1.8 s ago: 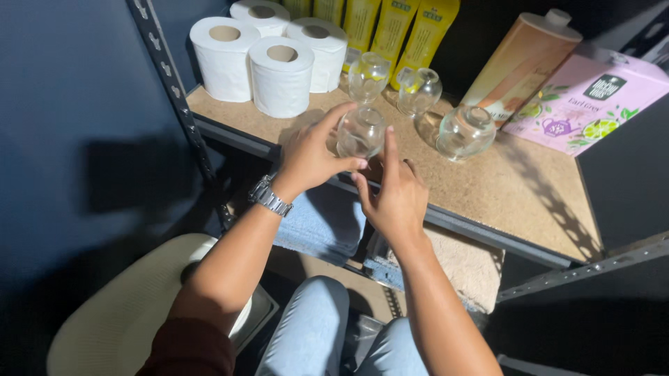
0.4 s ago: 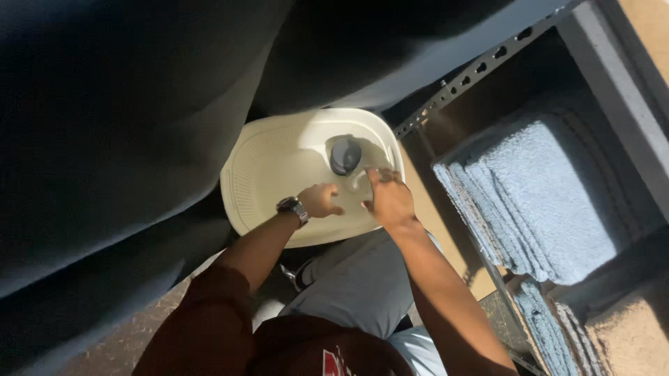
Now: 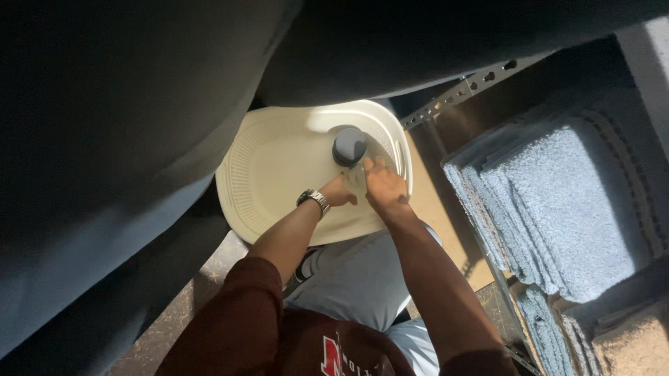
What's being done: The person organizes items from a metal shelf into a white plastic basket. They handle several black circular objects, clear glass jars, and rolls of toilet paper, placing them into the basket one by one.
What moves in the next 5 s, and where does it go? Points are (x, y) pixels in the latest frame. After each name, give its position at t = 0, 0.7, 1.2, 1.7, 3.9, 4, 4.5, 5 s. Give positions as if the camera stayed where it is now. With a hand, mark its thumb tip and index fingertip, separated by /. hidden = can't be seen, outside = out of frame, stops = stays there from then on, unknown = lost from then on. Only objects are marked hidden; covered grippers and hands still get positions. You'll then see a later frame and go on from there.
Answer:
small clear round glass jar: (358, 178) (359, 174) (372, 167) stops
small clear round glass jar: outside outside outside outside outside (661, 246) (331, 178) (343, 185)
left hand: (373, 207)/(368, 181) (374, 203)/(356, 176) (355, 213)/(343, 203) (515, 249)/(509, 239) outside (644, 326)/outside (347, 205)/(334, 175) (351, 217)/(345, 183)
right hand: (371, 198)/(369, 174) (372, 181)/(367, 165) (389, 226)/(414, 212) (412, 266)/(435, 246) outside outside (383, 366)/(415, 350) (384, 333)/(421, 321)

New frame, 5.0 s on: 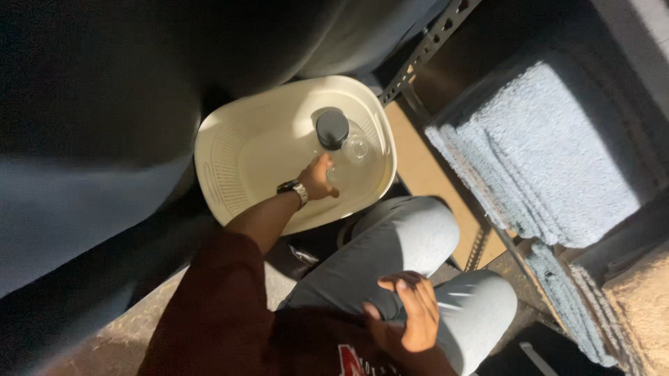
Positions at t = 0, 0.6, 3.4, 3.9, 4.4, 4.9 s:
small clear round glass jar: hidden hidden hidden (534, 203) (338, 176) (333, 184)
left hand: (341, 200)/(332, 167) (354, 199)/(338, 166) outside (491, 202)/(517, 164) (328, 191)/(337, 160) (339, 214)/(341, 174)
right hand: (368, 306)/(400, 288) (391, 311)/(437, 301) unknown

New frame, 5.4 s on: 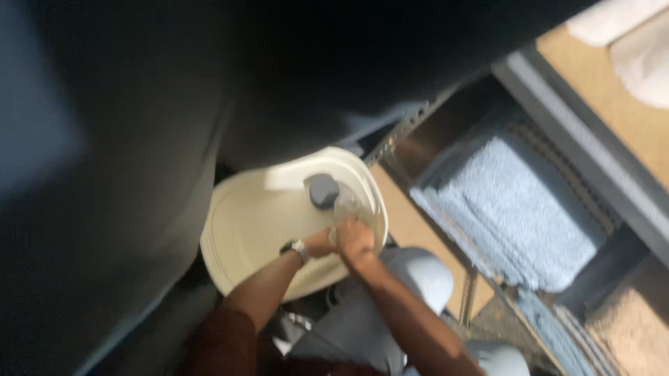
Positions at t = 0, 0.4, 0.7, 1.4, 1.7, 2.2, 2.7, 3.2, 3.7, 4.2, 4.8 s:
left hand: (352, 261)/(337, 235) (344, 260)/(331, 227) (339, 261)/(334, 222) (401, 309)/(401, 294) outside outside outside outside outside outside outside
right hand: (338, 245)/(349, 231) (346, 240)/(377, 201) (427, 281)/(536, 181) outside outside outside outside outside outside outside outside

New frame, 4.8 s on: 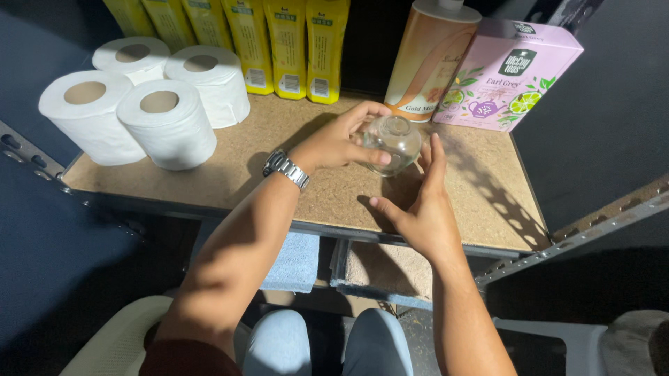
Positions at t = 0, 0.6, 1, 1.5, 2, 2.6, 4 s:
larger clear round glass jar: (389, 144) (391, 159) (399, 148) (398, 156) (401, 154) (397, 159) (176, 351)
left hand: (392, 170)/(394, 123) (385, 185)/(397, 130) (391, 174)/(399, 125) (392, 178)/(398, 124) (399, 182)/(404, 131) (383, 194)/(401, 137) outside/(159, 330)
right hand: (370, 205)/(437, 138) (374, 202)/(437, 139) (379, 194)/(445, 139) (384, 195)/(439, 139) (388, 196)/(445, 146) (384, 190)/(425, 137) outside/(251, 320)

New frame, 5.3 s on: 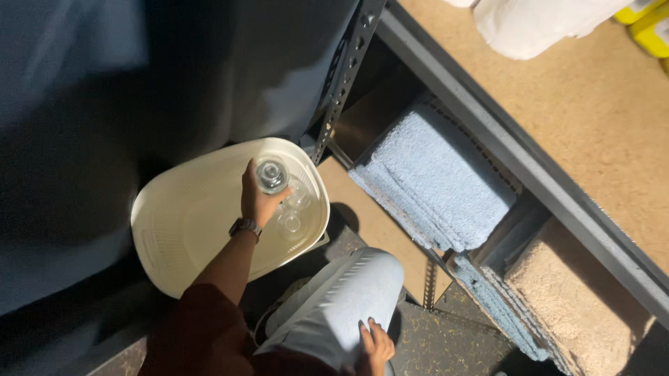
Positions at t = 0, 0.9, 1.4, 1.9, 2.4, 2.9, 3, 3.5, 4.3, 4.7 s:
white toilet paper roll: (533, 23) (533, 23) (586, 61) (614, 100) (270, 203) (221, 196) (224, 191) (235, 197) hidden hidden
left hand: (291, 192)/(253, 162) (400, 192)/(381, 124) (619, 0)/outside (594, 212)/outside (254, 256)/(258, 175) (240, 214)/(193, 200) (243, 213)/(196, 195) (252, 213)/(212, 189) (529, 104)/(544, 25) outside
right hand: (365, 330)/(363, 324) (405, 318)/(427, 306) (588, 124)/outside (581, 189)/outside (295, 243)/(301, 189) (264, 270)/(272, 250) (265, 270)/(273, 251) (263, 278)/(266, 254) (659, 224)/outside (630, 200)/outside

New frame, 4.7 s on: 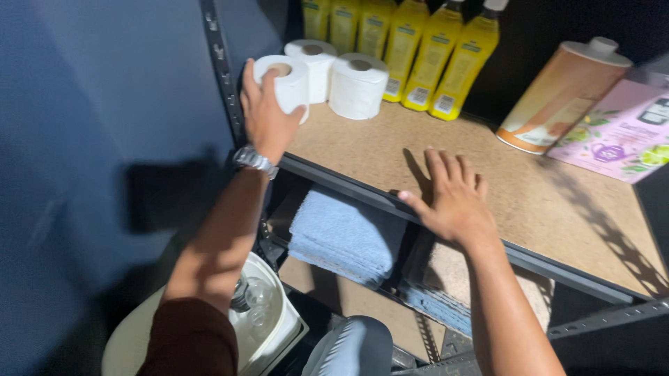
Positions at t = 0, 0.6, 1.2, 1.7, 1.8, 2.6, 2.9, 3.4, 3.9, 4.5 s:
white toilet paper roll: (282, 88) (459, 157) (477, 161) (471, 164) (471, 163) (473, 157) (403, 184) (234, 251) (172, 306) (185, 309)
left hand: (303, 117)/(282, 80) (447, 178)/(438, 100) (461, 191)/(451, 123) (459, 191)/(444, 118) (460, 187)/(445, 123) (438, 178)/(445, 139) (378, 218)/(369, 172) (214, 270)/(211, 252) (154, 312)/(156, 318) (152, 318)/(178, 325)
right hand: (401, 199)/(429, 155) (460, 187)/(512, 144) (476, 191)/(521, 155) (472, 198)/(518, 157) (473, 198)/(520, 156) (476, 192)/(510, 172) (412, 218)/(447, 202) (260, 281)/(272, 253) (190, 316)/(200, 295) (236, 314)/(229, 304)

